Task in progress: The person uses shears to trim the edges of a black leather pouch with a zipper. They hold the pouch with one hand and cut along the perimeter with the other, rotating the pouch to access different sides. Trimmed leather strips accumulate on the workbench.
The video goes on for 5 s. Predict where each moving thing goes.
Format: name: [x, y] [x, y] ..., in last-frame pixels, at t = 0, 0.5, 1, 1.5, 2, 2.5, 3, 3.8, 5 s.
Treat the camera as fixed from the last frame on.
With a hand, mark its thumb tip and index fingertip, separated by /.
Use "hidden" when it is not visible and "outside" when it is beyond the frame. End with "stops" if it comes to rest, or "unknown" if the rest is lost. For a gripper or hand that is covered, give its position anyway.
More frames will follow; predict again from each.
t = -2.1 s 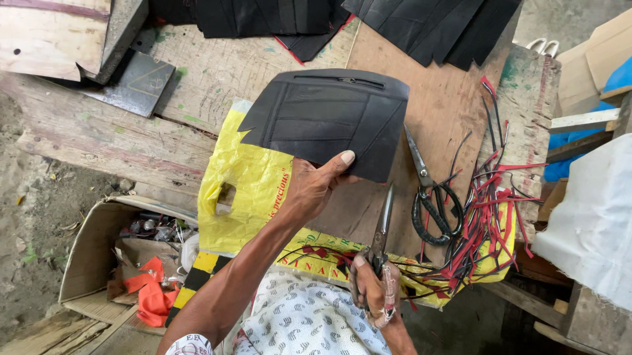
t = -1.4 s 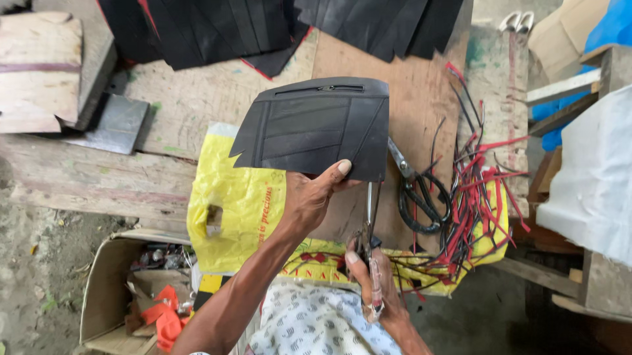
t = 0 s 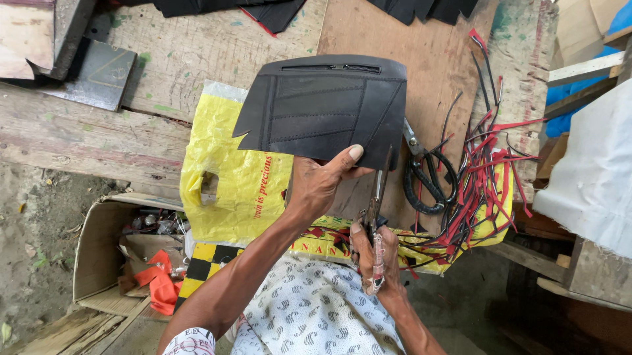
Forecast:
black leather zipper pouch with notched corners: [326, 108] [330, 111] [328, 109] [325, 115] [330, 126] [332, 124] [334, 127] [344, 130] [348, 130]
large shears with cloth-wrapped handle: [373, 217] [375, 216] [373, 215] [376, 217] [380, 223] [382, 224] [384, 228] [385, 235] [384, 233]
left hand: [357, 149]/[353, 130] [358, 148]/[354, 129] [357, 144]/[354, 127] [361, 157]/[356, 140] [362, 161]/[356, 142] [364, 162]/[358, 144] [364, 166]/[358, 146] [368, 173]/[361, 142] [372, 171]/[365, 145]
right hand: [354, 227]/[356, 241] [357, 225]/[357, 241] [355, 226]/[354, 228] [359, 229]/[359, 231] [365, 234]/[362, 239] [369, 240]/[366, 243] [370, 241]/[370, 251] [374, 249]/[375, 256] [371, 249]/[368, 259]

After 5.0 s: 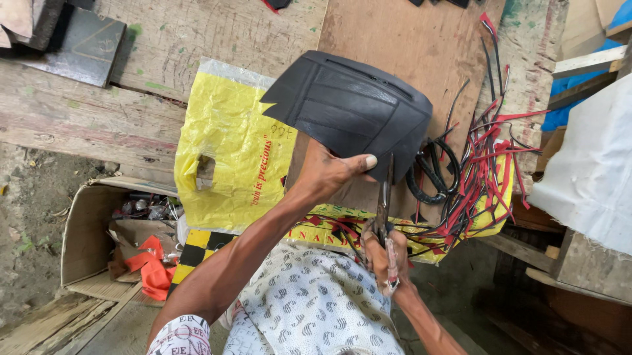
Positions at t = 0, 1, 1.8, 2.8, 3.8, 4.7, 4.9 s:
black leather zipper pouch with notched corners: [350, 112] [338, 103] [334, 106] [324, 109] [332, 73] [367, 87] [368, 80]
large shears with cloth-wrapped handle: [382, 220] [380, 223] [371, 235] [366, 235] [380, 226] [397, 205] [398, 201]
left hand: [373, 157]/[367, 129] [365, 147]/[359, 121] [354, 157]/[339, 124] [394, 293]/[360, 245] [336, 125]/[331, 120] [339, 124]/[343, 110] [339, 116]/[343, 114]
right hand: [368, 236]/[365, 245] [366, 236]/[369, 252] [361, 247]/[361, 267] [357, 260]/[361, 266] [358, 243]/[365, 243] [382, 210]/[373, 219] [383, 206]/[373, 217]

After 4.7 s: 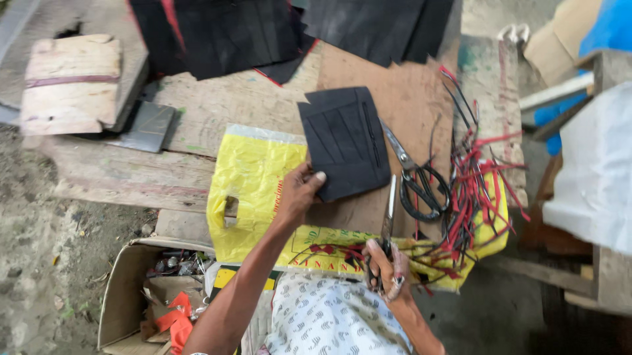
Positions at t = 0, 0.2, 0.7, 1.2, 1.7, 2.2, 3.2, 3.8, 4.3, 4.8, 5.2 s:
black leather zipper pouch with notched corners: [344, 143] [344, 138] [351, 141] [348, 145] [341, 147] [339, 150] [338, 151] [338, 151] [338, 154] [334, 158] [334, 159]
large shears with cloth-wrapped handle: [386, 239] [387, 235] [406, 205] [391, 198] [356, 277] [345, 257] [345, 255] [347, 256] stops
left hand: [324, 174]/[326, 164] [323, 168]/[327, 167] [340, 174]/[343, 171] [338, 193]/[343, 177] [327, 200]/[332, 189] [327, 206]/[328, 199] [324, 206]/[325, 194] [325, 206]/[324, 197] [328, 210]/[321, 206] [331, 219]/[321, 215] [331, 221]/[321, 218]
right hand: [372, 244]/[367, 255] [373, 240]/[368, 253] [390, 209]/[374, 217] [364, 206]/[364, 214] [348, 289]/[349, 301] [334, 267]/[334, 277] [335, 266]/[338, 277] [341, 273]/[340, 280] [343, 279]/[341, 286] [338, 271]/[337, 274] [343, 277]/[339, 282]

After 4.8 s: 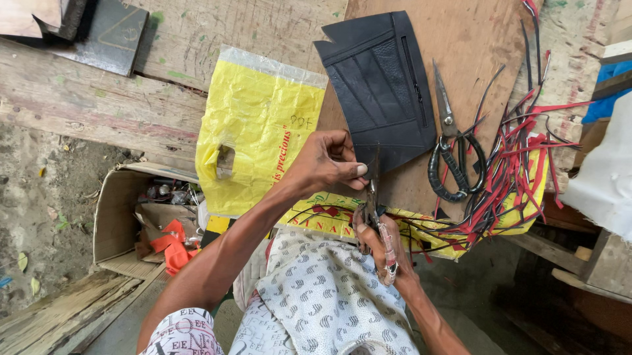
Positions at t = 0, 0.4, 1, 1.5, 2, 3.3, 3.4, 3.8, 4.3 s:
black leather zipper pouch with notched corners: [379, 92] [380, 92] [367, 94] [367, 98] [363, 100] [361, 96] [362, 95] [361, 94] [363, 85]
large shears with cloth-wrapped handle: [372, 211] [372, 213] [374, 212] [372, 218] [375, 216] [377, 212] [377, 211] [376, 208] [381, 221]
left hand: [362, 167]/[351, 161] [363, 170]/[351, 165] [364, 169]/[348, 167] [363, 177]/[350, 178] [365, 176]/[352, 177] [368, 173]/[354, 172] [368, 173]/[355, 172] [368, 171]/[355, 171] [371, 161]/[359, 163]
right hand: [361, 225]/[357, 226] [363, 230]/[357, 233] [362, 228]/[359, 226] [362, 235]/[358, 242] [363, 230]/[361, 238] [364, 223]/[359, 230] [364, 224]/[361, 231] [366, 224]/[367, 238] [370, 239]/[368, 251]

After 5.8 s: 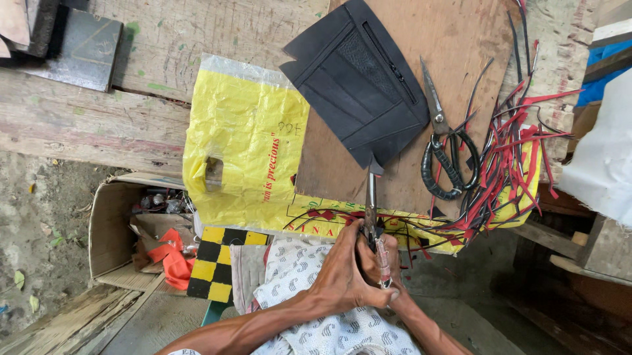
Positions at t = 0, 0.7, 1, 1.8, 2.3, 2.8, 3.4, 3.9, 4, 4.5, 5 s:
black leather zipper pouch with notched corners: [355, 84] [356, 93] [355, 94] [346, 87] [338, 87] [333, 96] [334, 97] [326, 97] [320, 94] [318, 88] outside
large shears with cloth-wrapped handle: [371, 223] [383, 246] [383, 244] [383, 235] [387, 239] [380, 226] [381, 224] [386, 233] [398, 225] [397, 230] [417, 200]
left hand: [392, 299]/[358, 218] [303, 101]/[263, 68] [310, 94]/[282, 66] [349, 143]/[346, 140] [352, 140]/[343, 140] [353, 148]/[351, 136] [357, 150]/[355, 141] [347, 144]/[342, 132] [343, 143]/[336, 132] [331, 135]/[323, 121] outside
right hand: [356, 252]/[360, 260] [372, 267]/[390, 281] [368, 258]/[384, 275] [362, 254]/[376, 266] [379, 258]/[369, 262] [362, 241]/[361, 243] [360, 234]/[368, 254] [364, 243]/[361, 256] [375, 235]/[375, 251] [377, 239]/[381, 262] [387, 213]/[394, 228]

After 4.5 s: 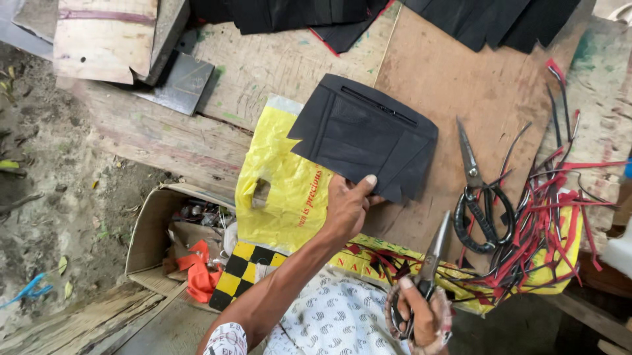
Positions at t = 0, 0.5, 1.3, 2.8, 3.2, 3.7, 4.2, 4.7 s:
black leather zipper pouch with notched corners: [365, 136] outside [490, 27] stops
large shears with cloth-wrapped handle: [428, 271] [446, 247] [441, 230] [580, 221] [574, 225] [564, 228] stops
black-handled scissors: [475, 181] [475, 181] [475, 181] [475, 181] [475, 181] [479, 181] [535, 230] [441, 268]
black leather zipper pouch with gray stripes and red lining: [301, 10] [301, 10] outside [377, 149] [371, 153] [372, 148] [365, 137] [365, 141]
left hand: [372, 176]/[366, 164] [509, 49]/[481, 51] outside [390, 191]/[394, 176] [386, 191]/[385, 184] [387, 184]/[381, 164] [393, 169]/[390, 156] [401, 178]/[397, 166]
right hand: [404, 280]/[405, 304] [415, 258]/[420, 274] [425, 240]/[432, 246] [544, 252]/[562, 240] [548, 251]/[581, 249] [491, 234]/[506, 221] [494, 295]/[485, 251] [409, 300]/[413, 299]

